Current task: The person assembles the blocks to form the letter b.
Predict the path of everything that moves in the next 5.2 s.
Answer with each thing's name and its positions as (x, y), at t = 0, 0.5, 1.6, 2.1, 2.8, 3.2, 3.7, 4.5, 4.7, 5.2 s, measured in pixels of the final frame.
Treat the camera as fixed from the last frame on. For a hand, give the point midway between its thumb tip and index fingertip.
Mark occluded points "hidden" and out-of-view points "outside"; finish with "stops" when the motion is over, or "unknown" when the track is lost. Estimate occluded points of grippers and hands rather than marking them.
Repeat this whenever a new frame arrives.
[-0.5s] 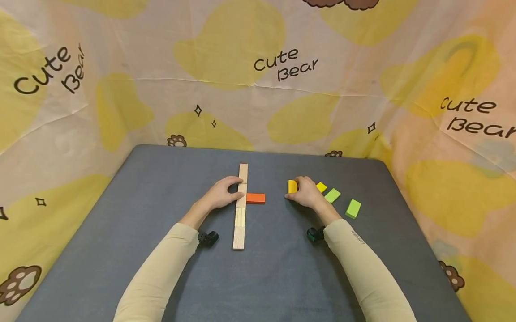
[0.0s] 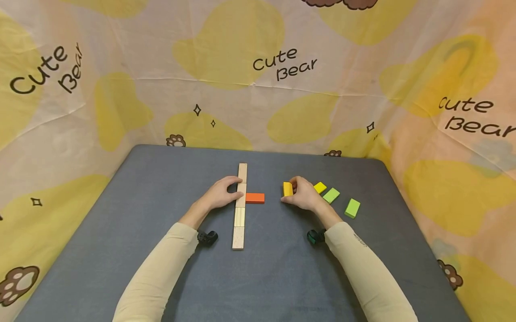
golden yellow block: (288, 189) (280, 196) (274, 202) stops
right hand: (283, 191) (275, 198) (268, 204) (268, 204) (278, 201) (292, 200) (306, 197) (328, 194) stops

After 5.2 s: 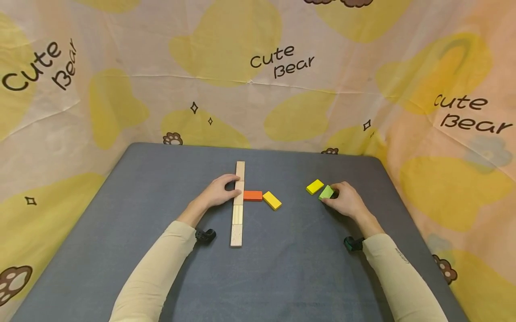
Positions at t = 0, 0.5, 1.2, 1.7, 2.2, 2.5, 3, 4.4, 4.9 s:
light green block: (326, 192) (318, 195) (300, 203) (291, 211) (285, 216) stops
right hand: (324, 194) (316, 195) (297, 204) (287, 211) (280, 217) (279, 218) (279, 218) (313, 203) (333, 196)

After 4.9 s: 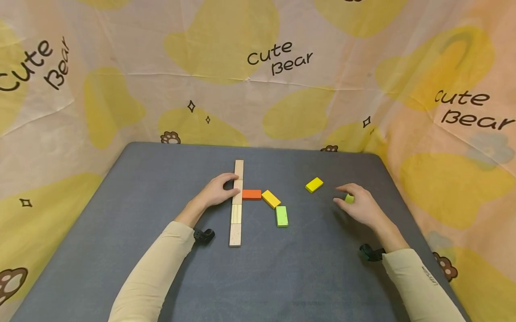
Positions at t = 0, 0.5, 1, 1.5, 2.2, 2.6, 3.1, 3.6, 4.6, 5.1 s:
light green block: (349, 199) (348, 203) (349, 207) (346, 209) (324, 214) (311, 218) (296, 225) (286, 233) (279, 238) (278, 239)
right hand: (333, 195) (344, 196) (346, 204) (341, 208) (319, 214) (306, 219) (291, 227) (280, 235) (272, 242) (276, 240)

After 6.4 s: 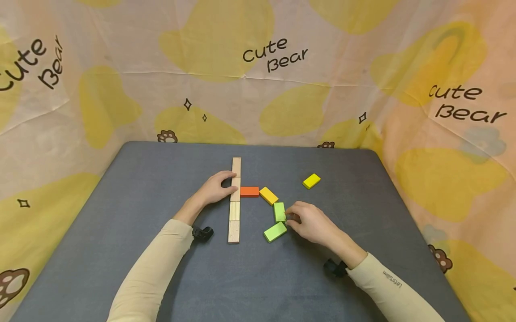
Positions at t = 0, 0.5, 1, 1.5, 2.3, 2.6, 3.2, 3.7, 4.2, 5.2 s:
lemon yellow block: (311, 181) (311, 181) (311, 181) (311, 181) (309, 181) (310, 182) (308, 184) (304, 189) (296, 194) (272, 214)
right hand: (283, 222) (291, 206) (300, 188) (308, 177) (310, 178) (310, 181) (310, 186) (305, 189) (298, 194) (274, 215)

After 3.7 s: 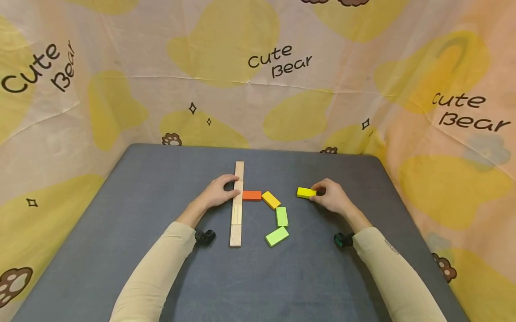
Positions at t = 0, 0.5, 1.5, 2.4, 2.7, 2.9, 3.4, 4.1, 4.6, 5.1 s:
lemon yellow block: (306, 193) (299, 198) (275, 217) (258, 234) (255, 237) stops
right hand: (308, 194) (300, 198) (276, 218) (260, 235) (256, 239) (255, 240) (254, 242) (255, 242) (269, 233) (281, 225)

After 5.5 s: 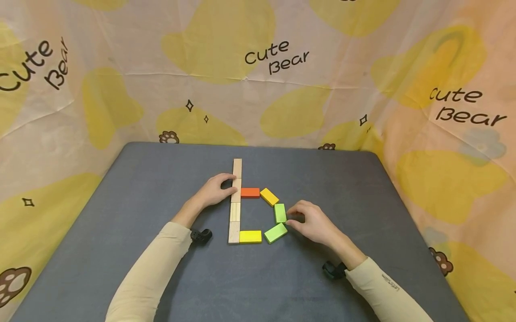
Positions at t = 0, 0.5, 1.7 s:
right hand: (283, 221) (280, 233) (277, 229)

